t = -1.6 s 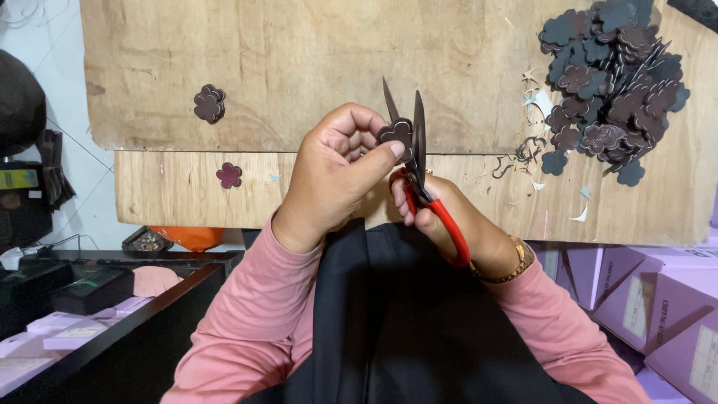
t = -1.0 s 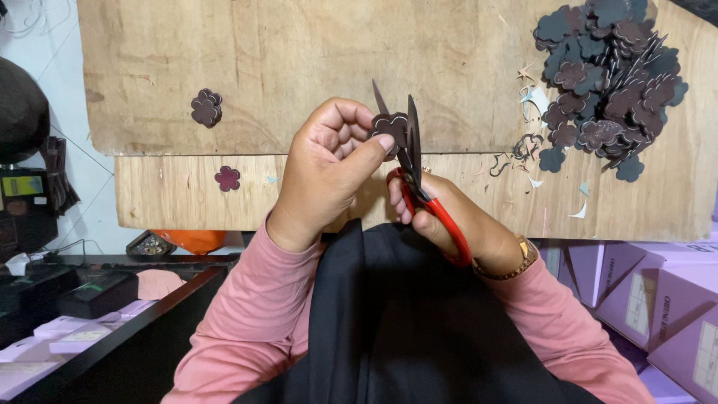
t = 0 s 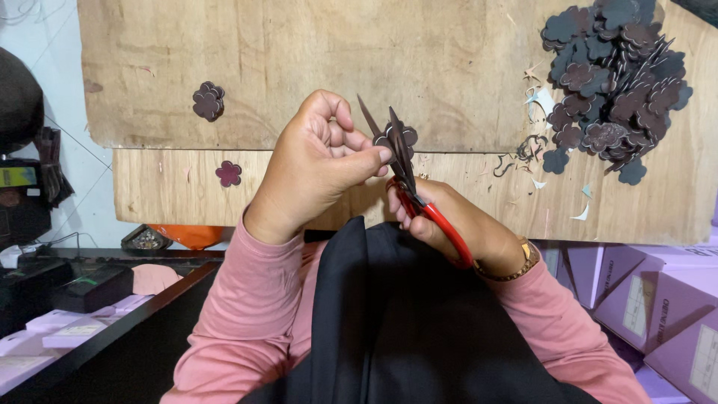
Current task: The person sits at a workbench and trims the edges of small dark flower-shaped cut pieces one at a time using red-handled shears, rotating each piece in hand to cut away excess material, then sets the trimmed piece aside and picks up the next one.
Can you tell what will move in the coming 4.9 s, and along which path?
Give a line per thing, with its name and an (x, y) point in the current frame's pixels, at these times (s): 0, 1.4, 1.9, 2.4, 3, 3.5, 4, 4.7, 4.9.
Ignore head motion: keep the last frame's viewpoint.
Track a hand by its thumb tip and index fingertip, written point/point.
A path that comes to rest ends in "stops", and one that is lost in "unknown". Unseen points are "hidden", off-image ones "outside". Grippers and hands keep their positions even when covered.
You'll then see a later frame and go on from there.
red-handled shears: (408, 191) (411, 181) (414, 176) (511, 86) (521, 70) (509, 88) (409, 144) stops
dark brown flower-shaped piece: (397, 141) (401, 133) (398, 112) (416, 85) (409, 88) (386, 88) (378, 70) (386, 82) (388, 82)
left hand: (381, 149)/(352, 126) (384, 142)/(356, 125) (384, 128)/(376, 112) (401, 97)/(389, 86) (392, 102)/(381, 91) (378, 94)/(378, 86) (366, 88)/(357, 67) (379, 99)/(357, 79) (378, 100)/(356, 80)
right hand: (414, 228)/(394, 214) (413, 219)/(400, 209) (410, 215)/(392, 195) (424, 116)/(444, 97) (421, 117)/(446, 98) (414, 124)/(438, 105) (381, 184)/(380, 156) (387, 170)/(386, 161) (395, 171)/(383, 162)

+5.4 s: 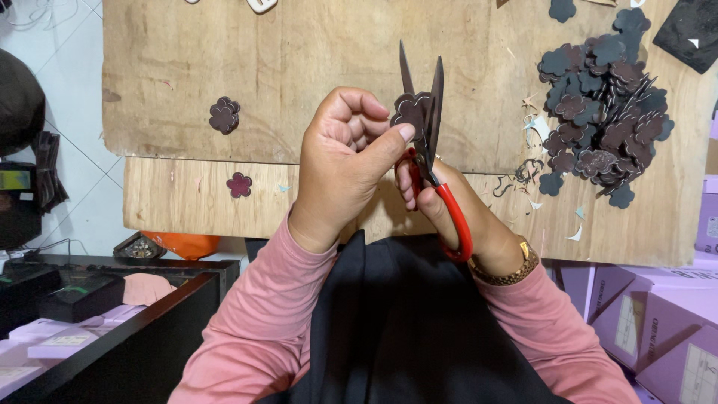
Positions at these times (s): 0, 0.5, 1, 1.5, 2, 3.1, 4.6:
red-handled shears: (425, 165) (422, 166) (513, 115) (521, 114) (532, 114) (420, 180) (424, 176)
dark brown flower-shaped piece: (413, 114) (409, 112) (419, 119) (420, 122) (414, 121) (400, 128) (409, 134)
left hand: (405, 128)/(382, 112) (400, 123)/(394, 108) (410, 131)/(402, 118) (412, 126)/(420, 121) (405, 121)/(412, 120) (403, 125)/(399, 115) (409, 130)/(399, 123)
right hand: (426, 197)/(406, 191) (427, 205)/(399, 186) (434, 140)/(456, 124) (439, 139)/(461, 130) (458, 132)/(475, 121) (391, 212)/(392, 195) (407, 195)/(400, 185)

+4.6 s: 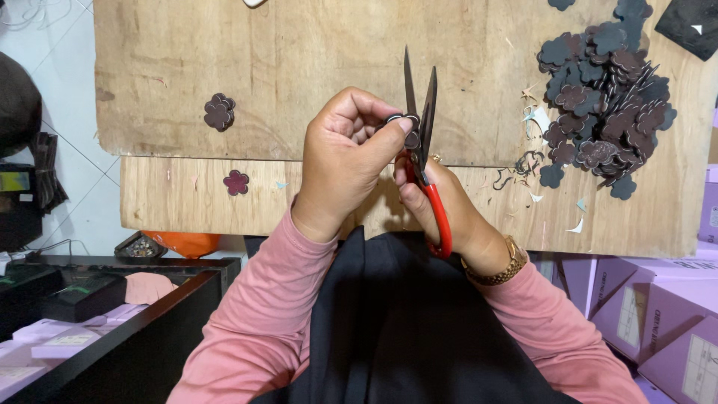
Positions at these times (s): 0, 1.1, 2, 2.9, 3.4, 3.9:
left hand: (404, 123)/(393, 116) (407, 124)/(394, 119) (397, 122)/(389, 113) (405, 121)/(382, 90) stops
right hand: (403, 190)/(397, 179) (416, 192)/(399, 184) (409, 187)/(408, 191) (412, 194)/(402, 186) stops

